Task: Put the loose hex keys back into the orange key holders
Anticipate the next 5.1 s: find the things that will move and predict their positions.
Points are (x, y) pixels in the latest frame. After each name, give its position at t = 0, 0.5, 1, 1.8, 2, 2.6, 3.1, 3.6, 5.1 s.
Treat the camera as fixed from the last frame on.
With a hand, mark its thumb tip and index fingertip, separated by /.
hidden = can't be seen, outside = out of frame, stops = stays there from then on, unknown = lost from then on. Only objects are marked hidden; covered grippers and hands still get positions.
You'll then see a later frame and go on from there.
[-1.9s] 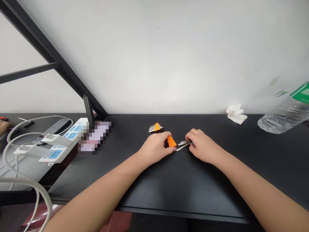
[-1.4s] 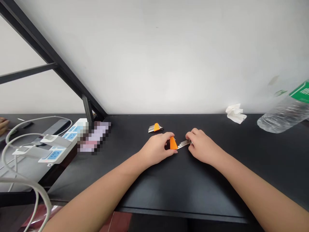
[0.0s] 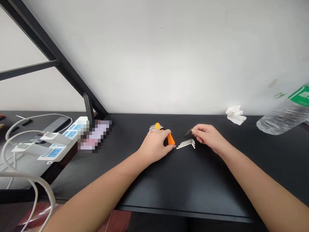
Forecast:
large silver hex key: (184, 146) (184, 146) (184, 146) (182, 147) (183, 148) (180, 145) stops
left hand: (174, 146)/(172, 137) (174, 147)/(173, 137) (174, 148)/(173, 138) (169, 146)/(172, 135) (166, 145)/(170, 136) (168, 146)/(169, 138) (171, 147)/(170, 139) (170, 147)/(172, 138) (174, 146)/(172, 136)
right hand: (192, 130)/(194, 136) (194, 136)/(197, 140) (198, 136)/(201, 141) (192, 144)/(191, 146) (192, 148)/(193, 152) (188, 144)/(185, 149) (189, 142)/(185, 148) (189, 142)/(188, 145) (190, 140)/(188, 146)

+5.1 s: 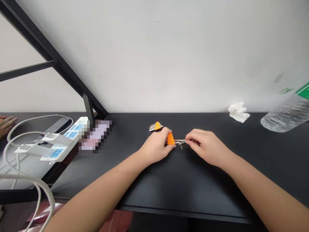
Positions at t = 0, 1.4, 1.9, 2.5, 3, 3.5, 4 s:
orange hex key holder: (170, 139) (174, 141) (174, 141) (172, 140) (171, 139) (172, 141) (177, 148)
large silver hex key: (179, 144) (182, 148) (180, 147) (178, 145) (177, 145) (178, 147) (184, 156)
silver hex key: hidden hidden hidden (185, 142) (187, 145) (180, 140) (183, 149)
left hand: (174, 145)/(172, 135) (180, 148)/(176, 137) (176, 147)/(175, 135) (175, 146)/(175, 133) (174, 145)/(174, 133) (175, 147)/(176, 137) (180, 155)/(181, 147)
right hand: (190, 140)/(189, 145) (180, 141)/(175, 142) (178, 146)/(182, 148) (193, 139)/(192, 143) (197, 144)/(197, 148) (191, 142)/(189, 146) (186, 147)/(180, 151)

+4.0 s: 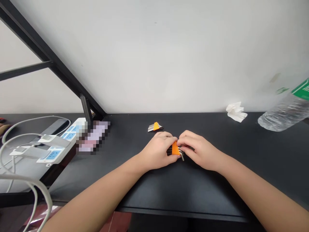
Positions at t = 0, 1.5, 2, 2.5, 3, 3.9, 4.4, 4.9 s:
orange hex key holder: (175, 148) (171, 144) (171, 144) (172, 146) (175, 148) (171, 142) stops
large silver hex key: (182, 156) (177, 151) (177, 151) (178, 153) (181, 156) (176, 150) stops
left hand: (179, 155)/(179, 147) (174, 150)/(174, 140) (174, 150)/(174, 140) (174, 152)/(175, 142) (176, 155)/(180, 142) (172, 149)/(173, 139) stops
right hand: (184, 147)/(178, 151) (188, 142)/(186, 146) (188, 141)/(186, 145) (186, 143)/(183, 148) (184, 140)/(186, 143) (192, 139)/(193, 144) (195, 140)/(195, 146) (189, 144)/(187, 148)

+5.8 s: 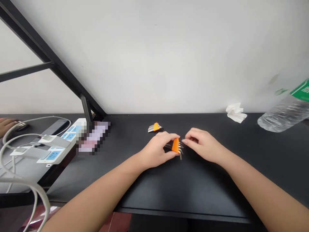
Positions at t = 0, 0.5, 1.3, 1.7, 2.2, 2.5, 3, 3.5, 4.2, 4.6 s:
orange hex key holder: (175, 146) (173, 143) (173, 142) (174, 143) (174, 143) (174, 145) (179, 153) (175, 144) stops
large silver hex key: (181, 155) (177, 151) (178, 151) (178, 151) (179, 152) (179, 153) (185, 163) (180, 153) stops
thin silver hex key: hidden hidden hidden hidden hidden hidden hidden (187, 142) (181, 139) (181, 140)
left hand: (176, 152)/(181, 139) (174, 149)/(177, 136) (175, 149)/(176, 136) (175, 150)/(178, 137) (176, 150)/(177, 137) (177, 152)/(180, 139) (183, 158)/(187, 146) (175, 151)/(178, 136) stops
right hand: (185, 141)/(188, 145) (195, 146)/(195, 149) (190, 140)/(185, 144) (189, 139)/(184, 144) (189, 139)/(184, 143) (188, 142)/(183, 148) (180, 147)/(184, 144) (195, 144)/(196, 147) (190, 143)/(190, 146) (189, 142)/(189, 146)

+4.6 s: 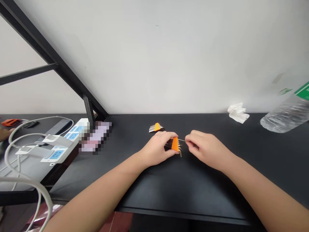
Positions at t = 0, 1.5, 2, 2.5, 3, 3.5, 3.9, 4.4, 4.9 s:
orange hex key holder: (175, 144) (177, 136) (192, 126) stops
orange hex key holder: (157, 127) (157, 127) (172, 138) (172, 141) (175, 147) (175, 146) (172, 141) (167, 138) (167, 139)
bunch of silver hex keys: (152, 129) (161, 128) (176, 139) (180, 141) (184, 147) (184, 147) (182, 140) (184, 145) (188, 149)
left hand: (176, 151)/(178, 138) (160, 131)/(157, 122) (174, 146)/(174, 131) (176, 150)/(178, 134) (179, 159)/(182, 141) (179, 158)/(182, 140) (176, 151)/(177, 139) (170, 144)/(171, 133) (170, 146)/(172, 133)
right hand: (190, 142)/(190, 147) (182, 149)/(173, 141) (179, 139)/(174, 137) (182, 143)/(184, 145) (187, 144)/(189, 150) (187, 138)/(190, 149) (187, 134)/(193, 141) (184, 134)/(190, 141) (184, 138)/(191, 146)

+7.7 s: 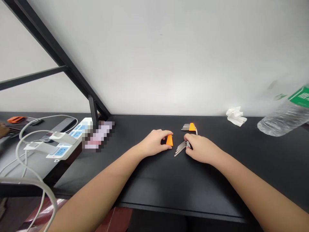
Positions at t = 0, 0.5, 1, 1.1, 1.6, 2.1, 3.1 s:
orange hex key holder: (169, 140) (175, 144) (171, 140) (168, 139) (169, 138) stops
left hand: (171, 148)/(174, 135) (177, 151)/(179, 140) (172, 146)/(174, 136) (170, 144)/(171, 135) (171, 144)/(171, 134) stops
right hand: (189, 146)/(186, 143) (181, 142)/(178, 143) (186, 137)/(189, 141) (188, 140)/(190, 143) (190, 139)/(191, 142) (187, 151)/(183, 150) (190, 142)/(191, 145)

